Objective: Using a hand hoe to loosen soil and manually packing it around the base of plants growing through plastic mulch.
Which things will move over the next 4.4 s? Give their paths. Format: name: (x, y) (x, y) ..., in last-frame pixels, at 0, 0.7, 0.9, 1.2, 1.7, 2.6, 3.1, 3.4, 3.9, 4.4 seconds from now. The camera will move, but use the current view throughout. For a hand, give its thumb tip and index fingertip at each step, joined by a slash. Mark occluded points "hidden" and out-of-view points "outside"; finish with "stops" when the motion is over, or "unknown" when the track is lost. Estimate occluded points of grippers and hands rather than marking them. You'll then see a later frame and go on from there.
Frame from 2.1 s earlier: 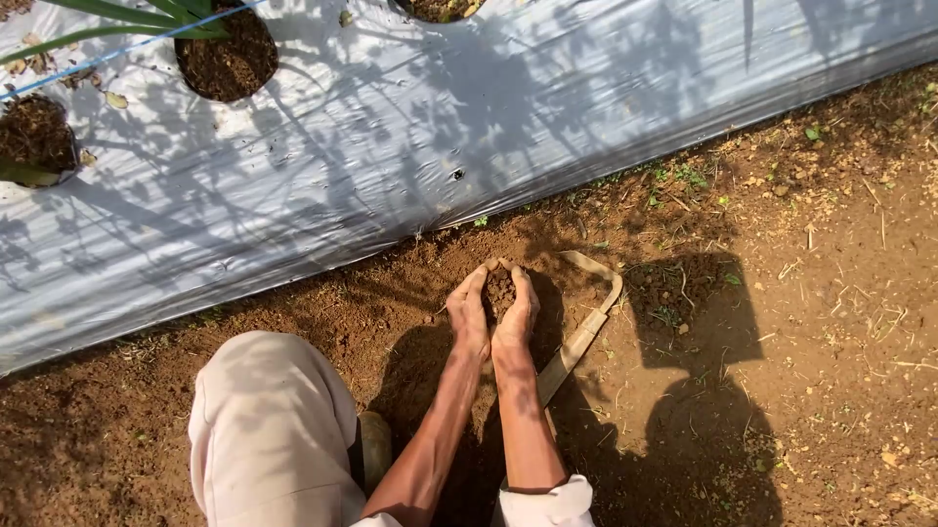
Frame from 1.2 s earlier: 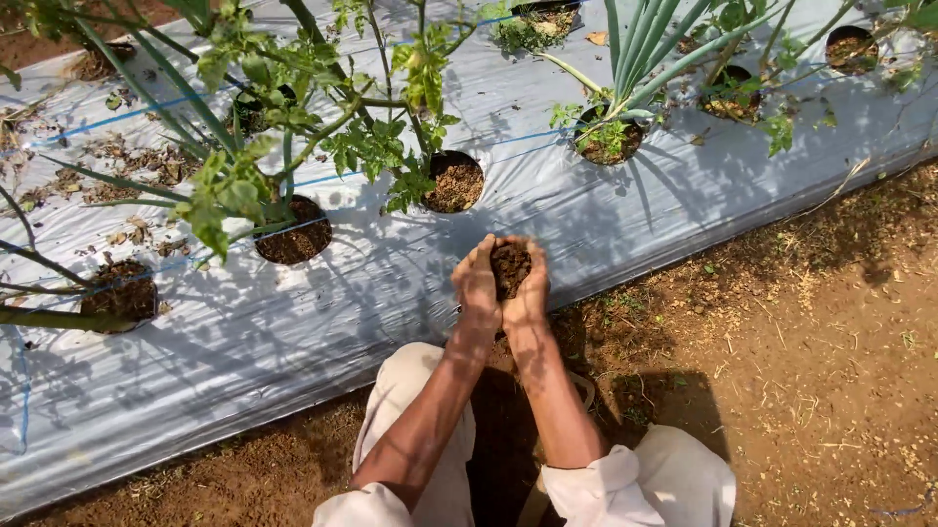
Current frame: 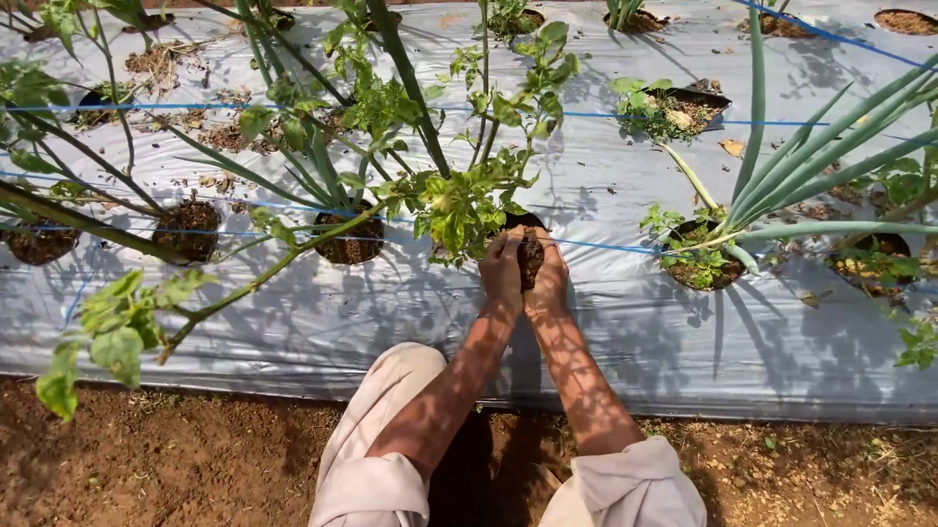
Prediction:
handful of brown soil: (529, 256) (522, 235) (521, 235) (520, 237) (518, 240) hidden hidden hidden hidden (506, 249)
left hand: (519, 234)/(509, 233) (504, 254)/(494, 253) (503, 251)/(490, 253) (522, 273)/(513, 249) (533, 293)/(513, 258) (512, 289)/(508, 277) (514, 281)/(509, 257) (510, 289)/(506, 255) (531, 284)/(518, 271) (519, 277)/(508, 272)
right hand: (533, 238)/(528, 228) (512, 218)/(526, 206) (505, 240)/(529, 216) (533, 223)/(541, 202) (527, 252)/(533, 247) (490, 257)/(498, 239) (494, 272)/(511, 252) (498, 259)/(510, 241) (524, 244)/(532, 239) (527, 241)/(525, 236)

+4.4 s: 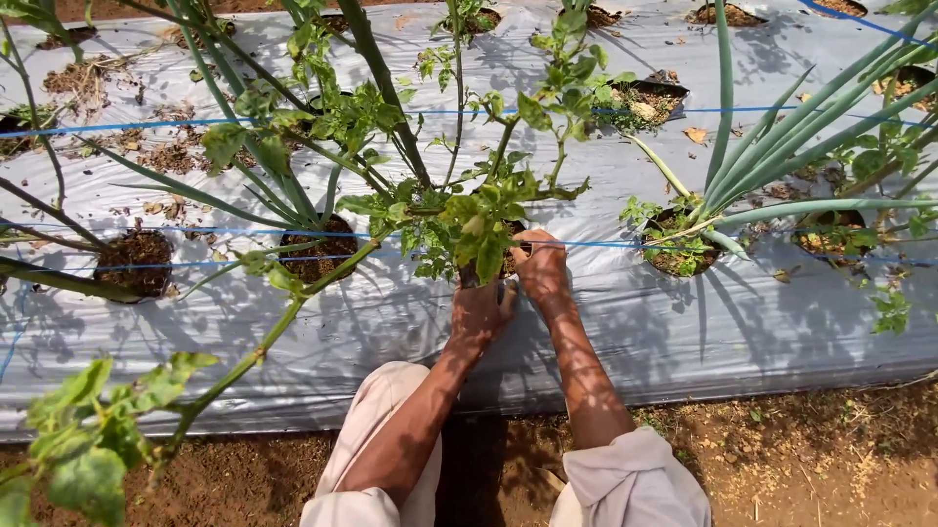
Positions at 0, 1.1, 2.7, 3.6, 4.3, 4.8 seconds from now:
left hand: (513, 281)/(500, 277) (509, 266)/(479, 257) (532, 316)/(509, 269) (442, 463)/(451, 446) outside outside
right hand: (515, 243)/(512, 238) (522, 239)/(521, 226) (531, 322)/(530, 327) (387, 372)/(402, 348) outside outside

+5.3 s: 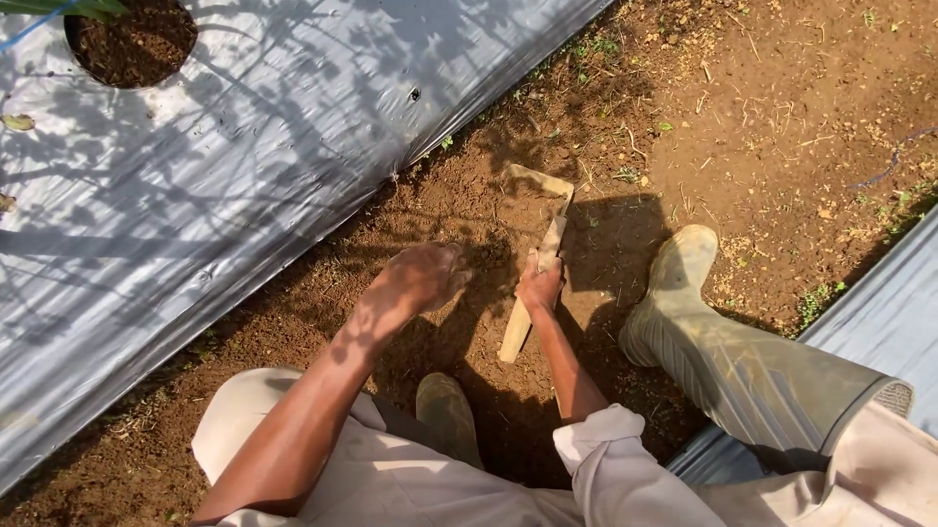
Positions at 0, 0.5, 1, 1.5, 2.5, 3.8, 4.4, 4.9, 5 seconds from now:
wooden-handled hand hoe: (544, 261) (540, 281) (497, 255) (505, 273) (512, 315) (517, 317) (561, 353) (525, 280) (548, 253)
left hand: (464, 276)/(454, 264) (459, 285)/(447, 275) (452, 281)/(443, 290) (437, 290)/(432, 297) (433, 294)/(442, 298) (438, 297)/(438, 289) (437, 283)/(435, 293) (434, 295)/(432, 293) (439, 302)/(433, 300)
right hand: (529, 256)/(539, 264) (524, 275)/(544, 282) (484, 250)/(489, 263) (490, 275)/(503, 282) (498, 308)/(512, 313) (511, 311)/(521, 310) (554, 345)/(556, 352) (524, 269)/(529, 281) (543, 240)/(540, 251)

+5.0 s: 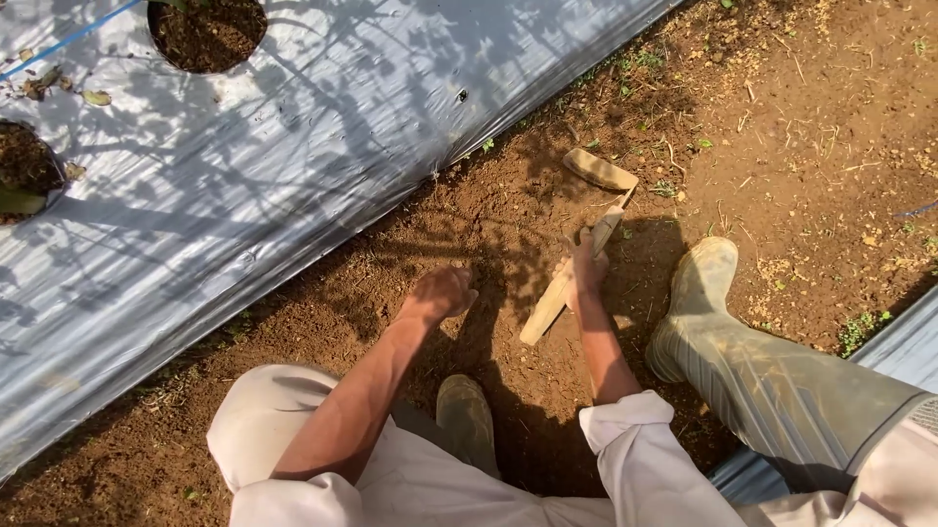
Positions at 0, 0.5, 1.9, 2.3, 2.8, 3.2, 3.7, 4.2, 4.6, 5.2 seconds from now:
wooden-handled hand hoe: (586, 252) (553, 246) (521, 255) (535, 266) (555, 253) (528, 242) (602, 241) (580, 266) (591, 245) (567, 275)
left hand: (474, 292)/(467, 291) (489, 282)/(488, 292) (460, 293)/(456, 294) (455, 295)/(456, 299) (506, 364)/(496, 362) (499, 349)/(496, 360) (466, 249)/(429, 235) (531, 231)/(516, 204) (507, 254)/(488, 228) (487, 272)/(477, 244)
right hand: (579, 240)/(575, 251) (550, 235)/(556, 255) (511, 249)/(504, 262) (532, 248)/(531, 259) (531, 242)/(549, 247) (522, 233)/(524, 247) (583, 242)/(584, 259) (575, 261)/(583, 267) (590, 236)/(584, 239) (550, 270)/(548, 281)

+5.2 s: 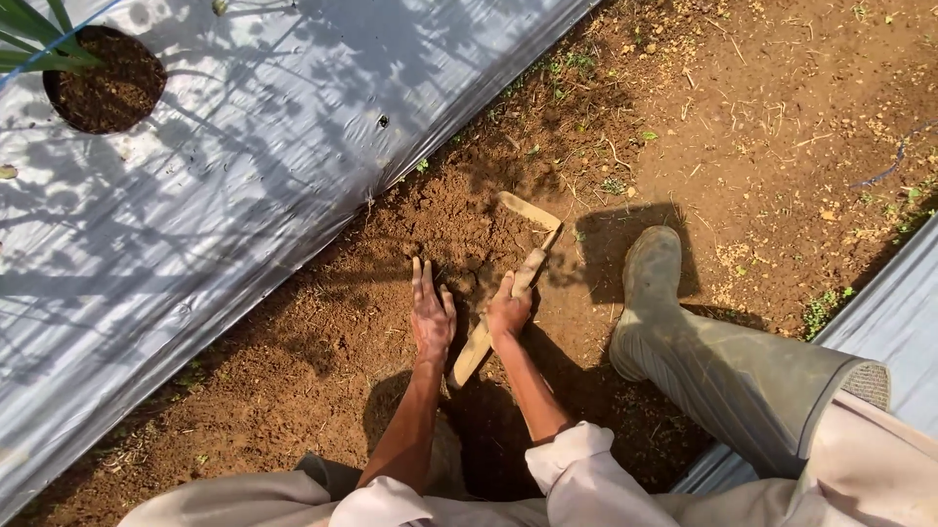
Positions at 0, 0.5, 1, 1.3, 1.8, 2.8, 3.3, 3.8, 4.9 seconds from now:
wooden-handled hand hoe: (517, 284) (550, 277) (512, 293) (551, 269) (519, 251) (500, 295) (562, 276) (548, 269) (548, 269)
handful of brown soil: hidden hidden hidden hidden hidden hidden hidden (431, 214) (431, 84)
thin pale twig: hidden hidden hidden (498, 219) (489, 240) (489, 240) (489, 240) hidden (441, 73)
left hand: (440, 289)/(426, 262) (461, 277)/(448, 251) (486, 215)/(458, 229) (470, 246)/(454, 235) (435, 255)/(403, 237) (441, 262)/(417, 243) (428, 270)/(403, 254) (429, 247)/(408, 227) (398, 79)/(394, 77)
right hand: (502, 281)/(504, 291) (548, 267)/(555, 281) (513, 281)/(510, 301) (543, 255)/(541, 268) (512, 235)/(510, 243) (493, 284)/(508, 296) (555, 249)/(563, 245) (462, 221)/(449, 214) (463, 17)/(421, 22)

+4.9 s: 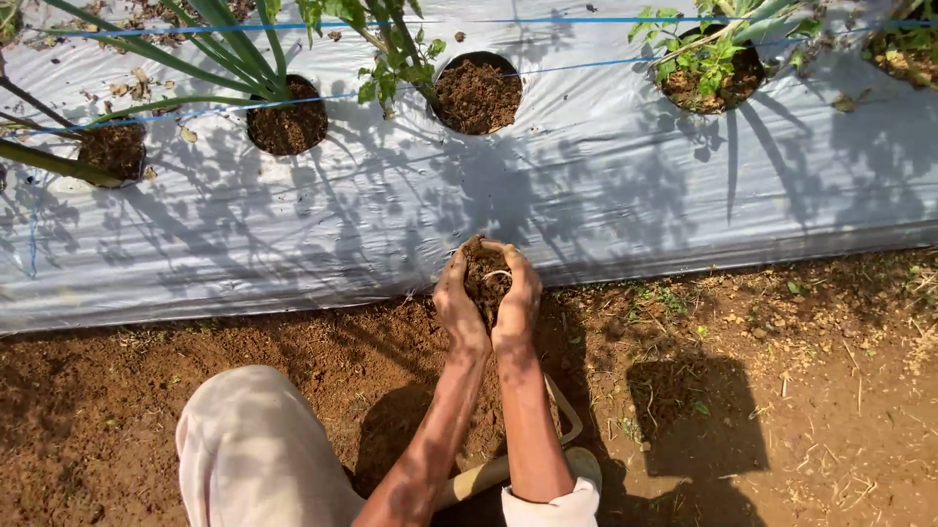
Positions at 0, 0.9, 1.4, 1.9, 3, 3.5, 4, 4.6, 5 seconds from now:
handful of brown soil: (487, 275) (484, 100) (468, 78) (494, 82) (482, 96) stops
thin pale twig: (498, 274) (493, 89) hidden hidden (496, 66) (496, 66) (510, 92) (570, 188) (625, 277)
left hand: (458, 260)/(468, 245) (454, 89)/(464, 98) (459, 100)/(447, 97) (495, 84)/(481, 47) (485, 184)/(459, 132) (495, 194)/(504, 144) (490, 191)/(489, 128) (512, 191)/(518, 141) (511, 187)/(514, 137)
right hand: (520, 269)/(498, 239) (497, 53)/(489, 68) (484, 71)/(481, 64) (504, 11)/(480, 20) (507, 130)/(512, 120) (517, 93)/(517, 80) (536, 85)/(532, 88) (546, 93)/(549, 110) (594, 162)/(602, 155)

